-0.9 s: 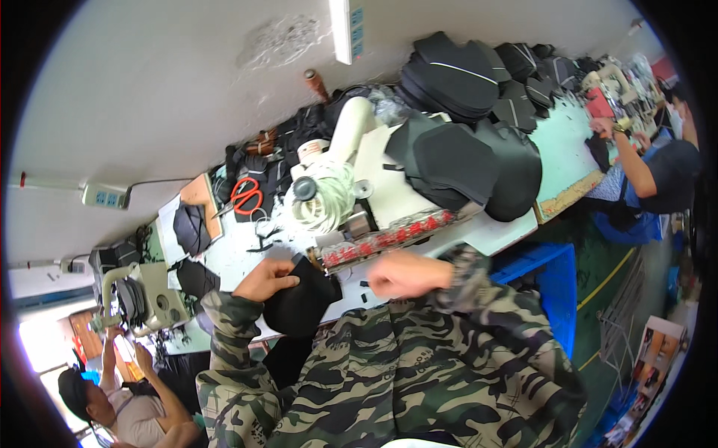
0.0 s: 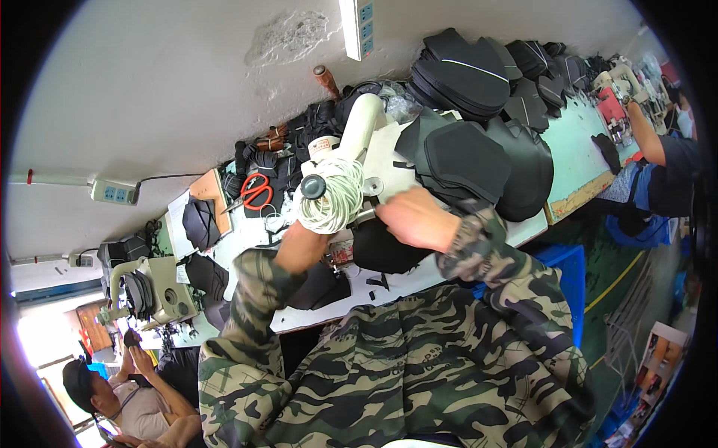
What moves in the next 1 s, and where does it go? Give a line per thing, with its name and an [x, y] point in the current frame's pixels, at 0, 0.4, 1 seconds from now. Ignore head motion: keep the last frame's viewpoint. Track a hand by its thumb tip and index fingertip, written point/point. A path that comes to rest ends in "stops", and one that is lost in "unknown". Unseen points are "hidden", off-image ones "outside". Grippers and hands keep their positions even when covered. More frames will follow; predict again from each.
black fabric panel: [387, 248] [359, 274] [340, 280]
left hand: [335, 229]/[334, 217] [334, 239]/[333, 241] [328, 242]/[327, 241]
right hand: [391, 231]/[392, 219] [381, 261]/[380, 250] [364, 293]/[357, 274]

